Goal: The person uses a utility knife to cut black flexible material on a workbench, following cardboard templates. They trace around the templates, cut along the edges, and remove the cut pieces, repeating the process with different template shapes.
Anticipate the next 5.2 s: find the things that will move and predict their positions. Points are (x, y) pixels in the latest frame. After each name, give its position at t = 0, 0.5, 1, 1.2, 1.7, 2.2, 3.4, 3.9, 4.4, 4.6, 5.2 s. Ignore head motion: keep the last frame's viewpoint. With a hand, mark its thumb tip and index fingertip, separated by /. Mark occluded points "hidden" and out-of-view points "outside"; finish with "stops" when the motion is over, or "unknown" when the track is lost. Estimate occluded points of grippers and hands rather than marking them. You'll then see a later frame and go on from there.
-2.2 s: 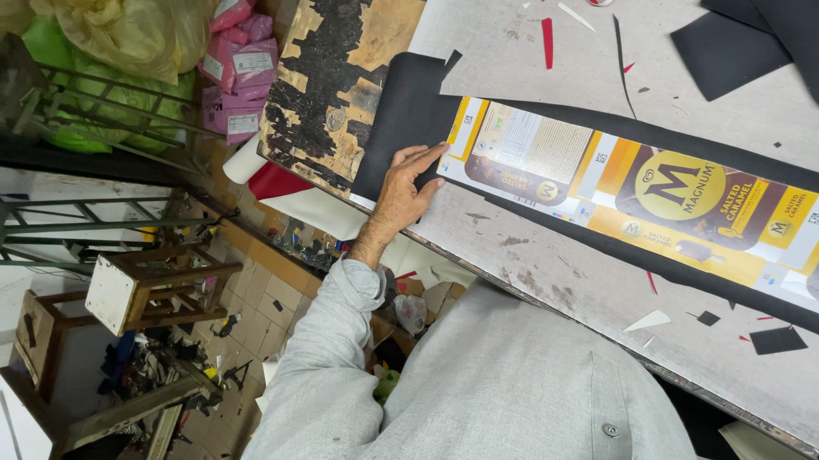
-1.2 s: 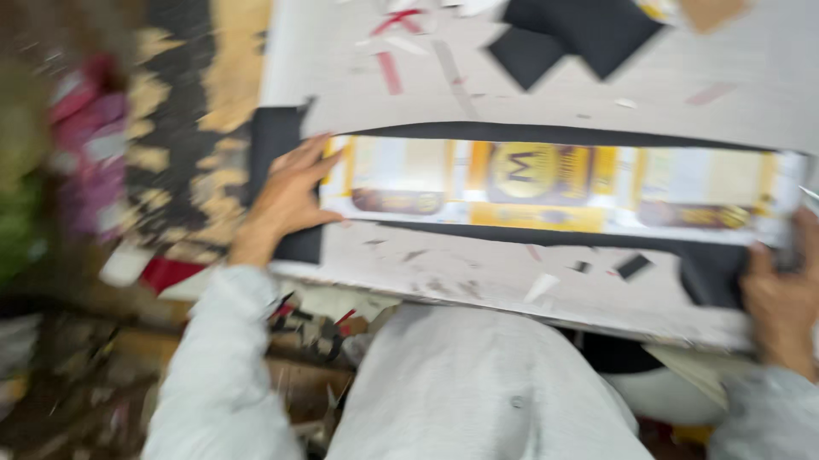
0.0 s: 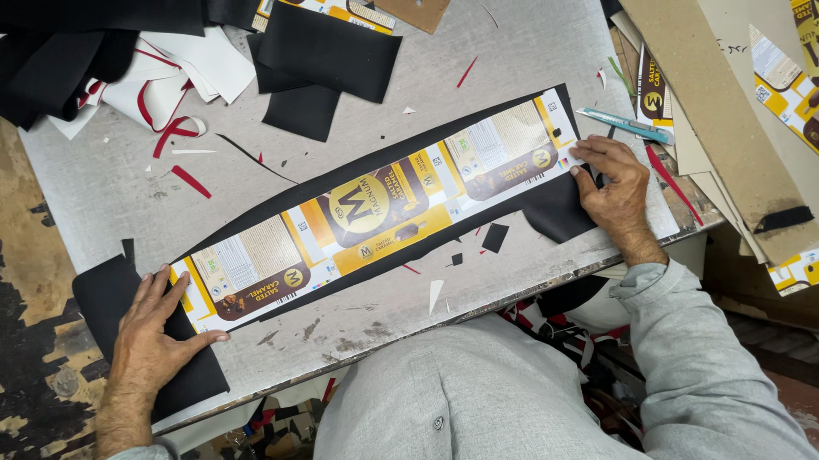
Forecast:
long Magnum cardboard template: (377, 208) (394, 202) (389, 201) (384, 196) (369, 232) (355, 214) (378, 207) (387, 209) (391, 220) (374, 227) (377, 211)
blue utility knife: (627, 125) (609, 118) (491, 163) (440, 182) (217, 282) (198, 249) (230, 328) (346, 277) (482, 218) (549, 182) (576, 113)
left hand: (229, 342)/(190, 276) (241, 329)/(193, 275) (308, 285)/(257, 274) (314, 281)/(263, 271) (325, 276)/(280, 267) (326, 278)/(281, 267) (268, 248)/(267, 245) (215, 311)/(262, 248) (207, 328)/(247, 265) (201, 334)/(235, 269) (466, 202)/(485, 156)
right hand: (575, 169)/(576, 148) (614, 146)/(612, 131) (527, 166)/(529, 156) (442, 181)/(441, 168) (244, 287)/(224, 306) (231, 260)/(217, 283) (261, 326)/(230, 325) (378, 278)/(346, 275) (503, 214)/(481, 212) (568, 183)/(549, 182) (574, 128)/(577, 102)

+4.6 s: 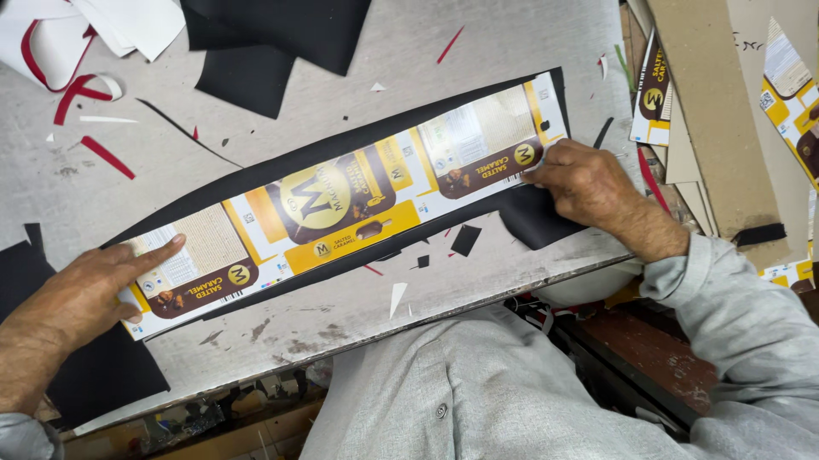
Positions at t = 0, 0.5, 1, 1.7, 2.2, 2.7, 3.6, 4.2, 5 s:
long Magnum cardboard template: (339, 204) (337, 202) (322, 201) (342, 200) (351, 193) (356, 194) (353, 204) (343, 206) (358, 192)
blue utility knife: (530, 176) (566, 102) (554, 123) (372, 172) (127, 233) (201, 204) (383, 138) (540, 81) (524, 4)
thin black trim strip: hidden hidden hidden hidden hidden hidden hidden (387, 130) (370, 92)
left hand: (141, 320)/(179, 249) (437, 196)/(462, 146) (511, 164)/(522, 99) (225, 265)/(162, 255) (262, 270)/(181, 253) (260, 272)/(170, 256) (234, 284)/(147, 269) (225, 290)/(143, 277) (235, 276)/(147, 263)
right hand: (549, 179)/(529, 177) (563, 119)/(570, 89) (551, 131)/(552, 110) (370, 176)/(344, 162) (141, 235)/(122, 233) (224, 209)/(197, 207) (397, 146)/(381, 136) (548, 76)/(538, 78) (489, 37)/(503, 31)

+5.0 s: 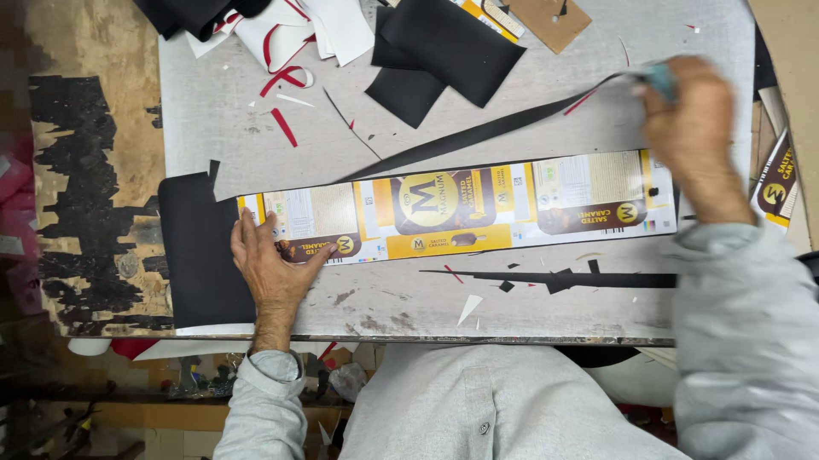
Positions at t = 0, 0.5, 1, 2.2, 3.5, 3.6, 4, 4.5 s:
long Magnum cardboard template: (454, 208) (458, 209) (466, 223) (563, 49) (563, 49) (563, 49) outside outside
blue utility knife: (658, 82) (610, 188) (599, 182) (605, 302) (578, 240) (552, 183) (583, 40) outside
long black material panel: (451, 166) (457, 167) (459, 179) (578, 0) (578, 0) (578, 0) outside outside
short black material piece: (202, 253) (202, 253) (202, 253) (202, 253) (459, 234) (471, 233) (477, 236) (476, 238)
thin black trim strip: (576, 279) (576, 279) (576, 279) (633, 282) hidden hidden hidden hidden
left hand: (330, 249)/(272, 217) (278, 240)/(261, 189) (279, 246)/(272, 209) (440, 297)/(446, 249) (467, 278)/(467, 264) (445, 264)/(443, 244) (412, 238)/(399, 198) (413, 239)/(401, 204)
right hand: (617, 103)/(632, 101) (592, 240)/(599, 192) (589, 217)/(593, 175) (585, 308)/(594, 293) (547, 234)/(555, 220) (538, 182)/(542, 157) (565, 48)/outside (537, 14)/outside

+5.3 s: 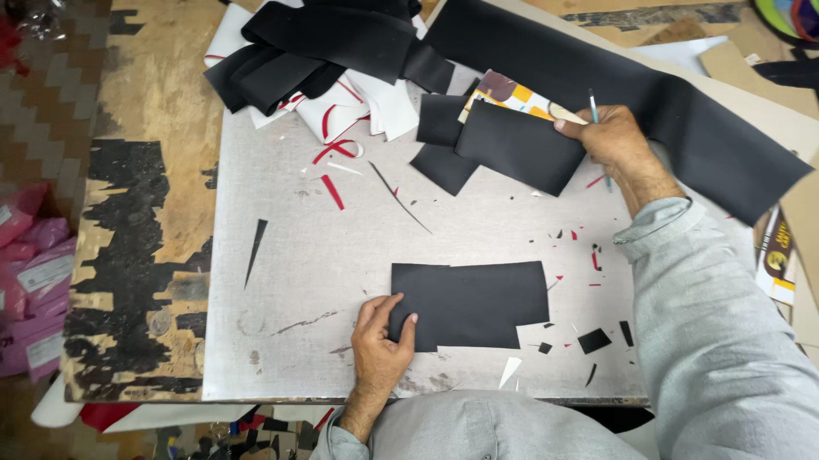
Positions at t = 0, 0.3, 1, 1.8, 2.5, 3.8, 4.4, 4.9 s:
long Magnum cardboard template: (627, 54) (627, 54) (639, 58) (615, 30) (648, 56) hidden hidden hidden
blue utility knife: (594, 115) (678, 115) (667, 128) (697, 78) (745, 36) (521, 315) (532, 327) (517, 336)
long black material panel: (621, 96) (621, 96) (619, 88) (629, 49) (626, 15) hidden hidden hidden
short black material piece: (468, 305) (467, 304) (466, 318) (462, 321) (463, 320) (469, 320) (469, 338) (474, 339)
small printed cardboard template: (514, 98) (601, 102) (458, 276) (458, 276) (458, 276) (461, 274) (452, 296) (458, 299)
left hand: (411, 319)/(402, 297) (406, 316)/(398, 292) (409, 320)/(398, 298) (407, 327)/(398, 305) (409, 327)/(400, 305) (418, 326)/(399, 288) (404, 335)/(395, 309) (403, 330)/(402, 312)
right hand: (548, 126)/(553, 122) (637, 116)/(631, 102) (661, 143)/(659, 89) (706, 80)/(701, 42) (725, 58)/(726, 38) (513, 313)/(511, 283) (533, 325)/(532, 284) (513, 334)/(512, 315)

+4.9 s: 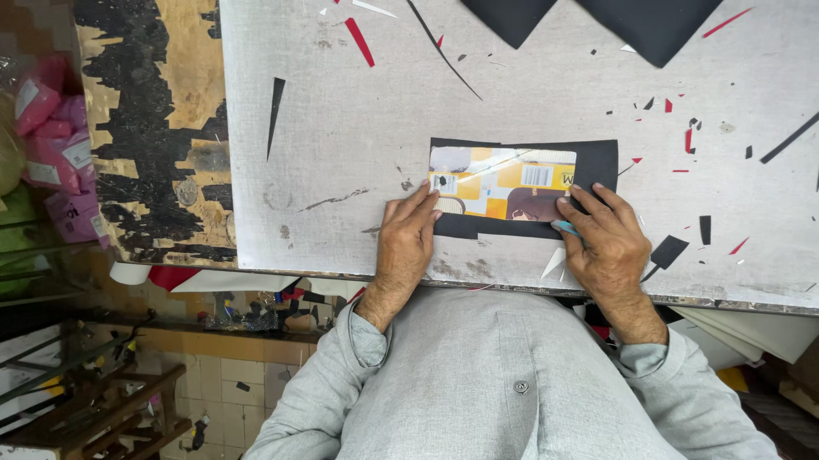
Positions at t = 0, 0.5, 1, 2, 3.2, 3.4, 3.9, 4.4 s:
blue utility knife: (564, 227) (590, 215) (578, 222) (449, 149) (579, 170) (567, 250) (458, 219) (489, 221)
short black material piece: (518, 226) (512, 227) (513, 228) (593, 180) (505, 230) (507, 229) (541, 229) (464, 227)
small printed cardboard template: (502, 184) (499, 182) (499, 185) (535, 183) (517, 189) (516, 189) (521, 186) (510, 188)
left hand: (438, 215)/(438, 196) (449, 225)/(449, 202) (449, 221)/(454, 204) (468, 222)/(462, 204) (476, 198)/(532, 175) (472, 198)/(531, 174) (486, 173)/(521, 159) (465, 178)/(519, 169)
right hand: (560, 225)/(563, 204) (577, 216)/(574, 189) (567, 225)/(569, 204) (472, 157)/(458, 146) (577, 188)/(588, 166) (562, 251)/(570, 233) (481, 232)/(461, 222) (513, 231)/(491, 216)

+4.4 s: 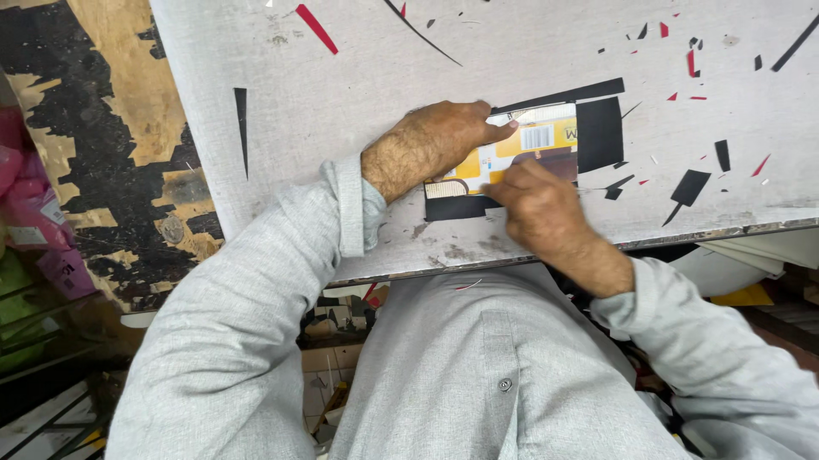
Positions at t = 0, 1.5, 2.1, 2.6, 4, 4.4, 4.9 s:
blue utility knife: (491, 193) (762, 32) (760, 41) (762, 41) (665, 181) (561, 159) (536, 184)
short black material piece: (467, 204) outside outside outside outside stops
small printed cardboard template: (505, 153) (504, 206) (504, 206) (504, 206) (498, 191) (496, 187) (482, 182)
left hand: (458, 153)/(513, 132) outside outside outside (485, 224)/(475, 154) (476, 223)/(455, 144) (476, 222)/(432, 137)
right hand: (519, 198)/(493, 188) (763, 35)/(766, 49) (764, 38)/(764, 52) (771, 41)/(769, 50) (698, 187)/(674, 181) (563, 216)/(574, 148) (547, 205)/(559, 158)

